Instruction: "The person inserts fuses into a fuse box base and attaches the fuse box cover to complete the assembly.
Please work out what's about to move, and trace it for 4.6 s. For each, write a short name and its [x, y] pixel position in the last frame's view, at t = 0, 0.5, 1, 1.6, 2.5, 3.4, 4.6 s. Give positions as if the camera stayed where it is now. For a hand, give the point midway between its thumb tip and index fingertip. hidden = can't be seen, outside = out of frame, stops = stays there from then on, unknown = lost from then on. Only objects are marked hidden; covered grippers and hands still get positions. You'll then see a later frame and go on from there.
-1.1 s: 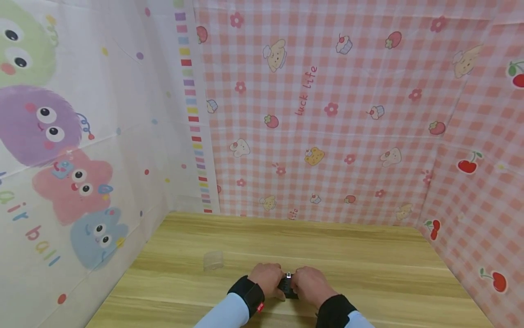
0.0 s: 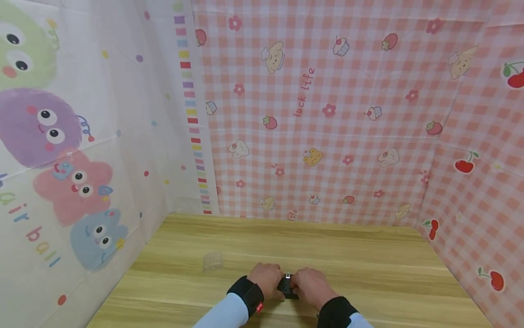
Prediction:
left hand: [279, 286] [279, 285] [280, 284] [275, 274] [260, 264] [260, 271] [262, 271]
right hand: [291, 286] [292, 286] [292, 284] [299, 271] [302, 275] [302, 278] [304, 279]

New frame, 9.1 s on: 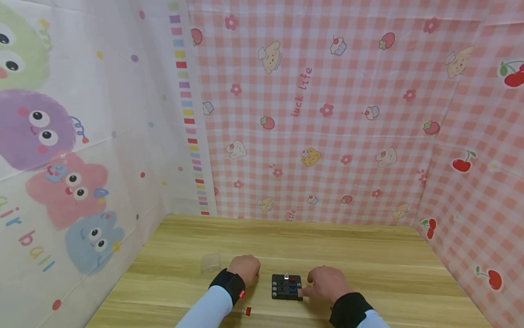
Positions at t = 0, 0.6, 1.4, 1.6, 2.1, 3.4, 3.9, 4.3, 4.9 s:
small red blade fuse: [258, 276] hidden hidden hidden hidden [265, 263] [268, 263] [270, 264] [274, 265]
left hand: [255, 271] [256, 272] [255, 272] [256, 271] [256, 268] [262, 262] [265, 260] [269, 261] [272, 262]
right hand: [302, 283] [302, 283] [301, 283] [301, 282] [300, 282] [296, 282] [293, 281] [292, 282] [290, 284]

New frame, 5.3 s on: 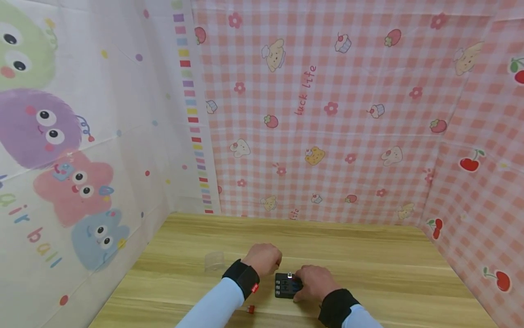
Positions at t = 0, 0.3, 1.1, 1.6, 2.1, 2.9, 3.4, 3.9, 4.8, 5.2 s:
small red blade fuse: [278, 265] [278, 265] [280, 268] [283, 272] [284, 275] hidden hidden hidden hidden hidden
left hand: [275, 262] [276, 262] [277, 265] [280, 268] [282, 271] stops

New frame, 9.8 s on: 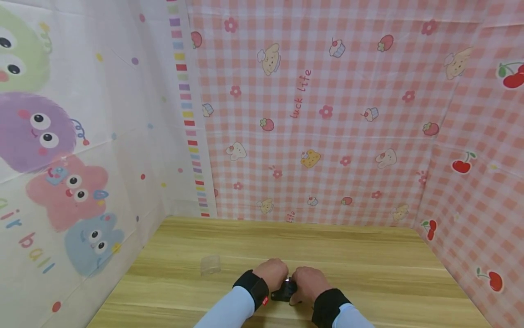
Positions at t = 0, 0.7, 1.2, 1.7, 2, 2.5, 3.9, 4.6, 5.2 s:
left hand: [279, 276] [279, 277] [279, 277] [279, 277] [279, 277] [279, 276] [266, 276] [262, 286] [259, 293]

